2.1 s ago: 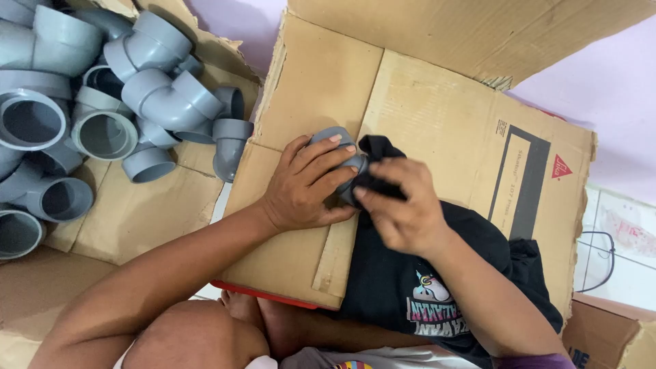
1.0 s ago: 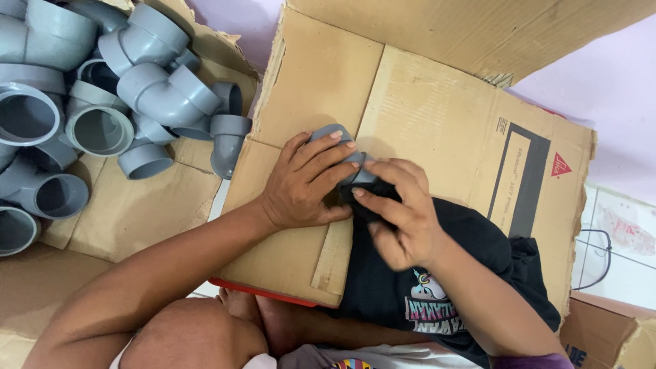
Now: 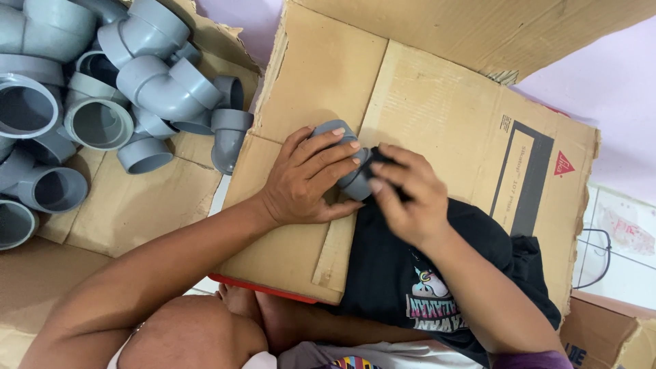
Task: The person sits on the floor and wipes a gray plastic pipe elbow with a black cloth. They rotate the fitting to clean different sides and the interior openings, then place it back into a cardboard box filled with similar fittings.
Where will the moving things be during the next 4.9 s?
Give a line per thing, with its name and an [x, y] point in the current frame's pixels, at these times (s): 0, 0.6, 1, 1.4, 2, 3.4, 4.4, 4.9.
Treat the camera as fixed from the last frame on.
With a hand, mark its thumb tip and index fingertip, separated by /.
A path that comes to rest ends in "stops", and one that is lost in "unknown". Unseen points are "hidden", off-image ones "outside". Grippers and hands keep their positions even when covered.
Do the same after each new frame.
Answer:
left hand: [366, 195]/[364, 161] [367, 195]/[364, 156] [362, 191]/[362, 157] [367, 199]/[366, 154] [368, 196]/[366, 155] [369, 209]/[369, 157] stops
right hand: [377, 181]/[374, 165] [368, 193]/[364, 171] [349, 216]/[348, 200] [375, 193]/[373, 177] [358, 202]/[358, 189] [376, 181]/[377, 165] [385, 171]/[381, 160] [368, 193]/[365, 173]

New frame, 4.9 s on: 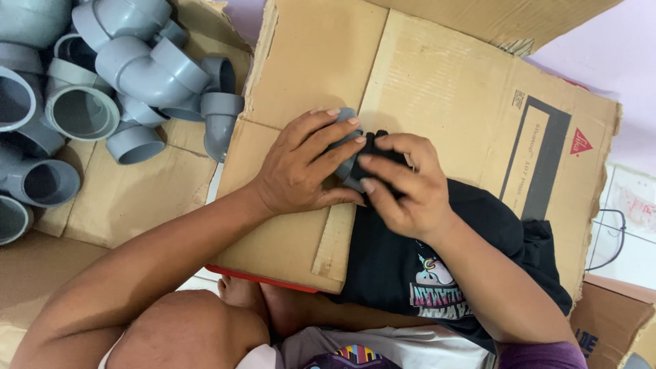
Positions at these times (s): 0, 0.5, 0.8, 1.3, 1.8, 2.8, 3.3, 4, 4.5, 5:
left hand: [370, 198]/[366, 141] [370, 199]/[366, 138] [370, 196]/[366, 138] [372, 198]/[366, 135] [372, 206]/[366, 141] [372, 199]/[358, 150] [371, 199]/[360, 158] [371, 197]/[353, 151] [367, 188]/[361, 146] [374, 206]/[357, 161]
right hand: [367, 179]/[364, 158] [378, 161]/[376, 136] [361, 192]/[357, 170] [379, 158]/[376, 129] [404, 150]/[415, 140] [359, 212]/[352, 182] [376, 172]/[373, 142] [370, 173]/[371, 138] [368, 188]/[359, 169] [369, 184]/[359, 165]

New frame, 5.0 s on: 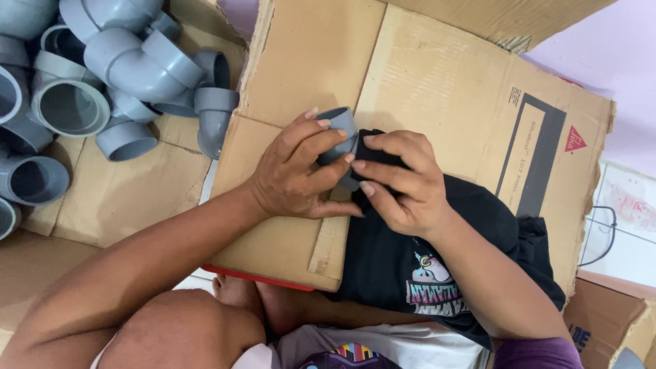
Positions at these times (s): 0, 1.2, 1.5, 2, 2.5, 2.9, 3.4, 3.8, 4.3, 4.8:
gray plastic pipe elbow: [338, 147] [350, 145] [348, 144] [341, 144] [342, 152] [339, 151] [341, 150] [343, 148] [342, 148] [350, 154]
left hand: [371, 205]/[353, 160] [363, 190]/[360, 143] [362, 199]/[364, 157] [365, 203]/[362, 158] [364, 199]/[356, 149] [361, 198]/[358, 148] [357, 190]/[361, 155] [361, 182]/[358, 140] [362, 183]/[351, 126] [354, 183]/[353, 147]
right hand: [365, 183]/[355, 163] [358, 179]/[365, 144] [380, 168]/[368, 155] [354, 191]/[351, 172] [370, 168]/[368, 139] [370, 178]/[359, 159] [364, 194]/[359, 184] [382, 168]/[367, 141] [386, 194]/[375, 176] [380, 172]/[366, 149]

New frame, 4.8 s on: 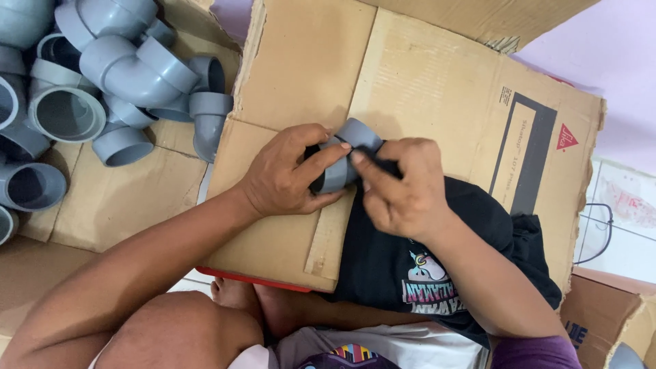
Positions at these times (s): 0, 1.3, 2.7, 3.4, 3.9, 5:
gray plastic pipe elbow: [343, 154] [348, 141] [351, 145] [347, 152] [353, 159] [349, 144]
left hand: [348, 183]/[346, 147] [346, 182]/[339, 131] [344, 187]/[338, 130] [342, 193]/[344, 144] [338, 194]/[342, 140] [338, 179]/[332, 121]
right hand: [372, 172]/[358, 149] [385, 172]/[365, 162] [378, 166]/[367, 161] [367, 169]/[349, 156] [358, 174]/[356, 146] [362, 172]/[361, 161]

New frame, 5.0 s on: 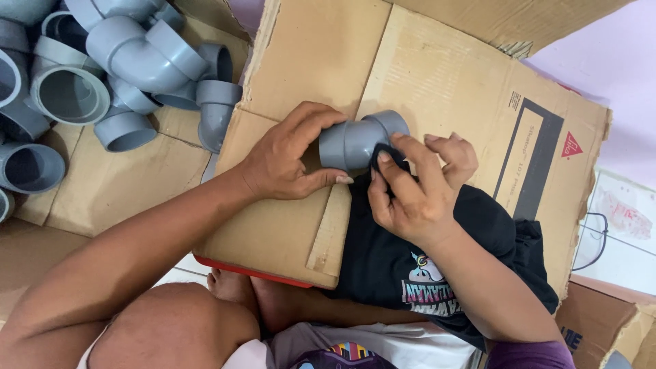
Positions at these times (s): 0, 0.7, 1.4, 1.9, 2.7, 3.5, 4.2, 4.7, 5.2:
gray plastic pipe elbow: [361, 141] [360, 157] [360, 145] [358, 151] [361, 155] [360, 149] [360, 152] [357, 154] [362, 159]
left hand: [348, 176]/[345, 117] [353, 189]/[355, 141] [351, 180]/[358, 147] [349, 186]/[346, 134] [349, 187]/[344, 140] [349, 181]/[341, 128] [346, 181]/[341, 130] [345, 189]/[343, 142] [344, 198]/[355, 182]
right hand: [373, 170]/[372, 159] [362, 176]/[360, 146] [371, 166]/[368, 144] [372, 171]/[380, 143] [346, 202]/[342, 162] [358, 181]/[368, 191] [376, 182]/[376, 182] [371, 169]/[368, 158] [362, 178]/[359, 175]

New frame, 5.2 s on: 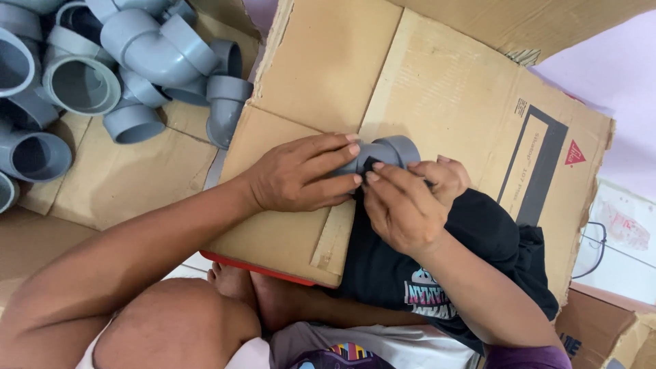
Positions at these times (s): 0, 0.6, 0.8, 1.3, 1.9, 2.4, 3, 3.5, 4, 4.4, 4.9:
gray plastic pipe elbow: [372, 157] [370, 146] [371, 139] [375, 151] [368, 149] [370, 141] [369, 139] [368, 135] [368, 132] [361, 138] [361, 132]
black printed T-shirt cloth: [409, 262] [412, 253] [411, 250] [411, 257] [413, 250] [415, 254] [411, 255] [414, 247] [413, 244] [415, 244] [412, 253]
left hand: [352, 195]/[364, 179] [352, 180]/[347, 135] [355, 195]/[353, 131] [352, 180]/[363, 165] [350, 177]/[366, 163] [348, 174]/[360, 143] [350, 175]/[355, 135] [353, 176]/[354, 121] [353, 170]/[356, 121] [348, 173]/[359, 139] [346, 168]/[353, 130]
right hand: [370, 176]/[367, 174] [376, 165]/[372, 177] [380, 158]/[374, 166] [376, 176]/[368, 174] [385, 167]/[381, 167] [379, 169]/[369, 174] [366, 179]/[362, 182] [408, 161]/[414, 162] [393, 151]/[386, 145] [391, 160]/[388, 155] [371, 168]/[365, 169]

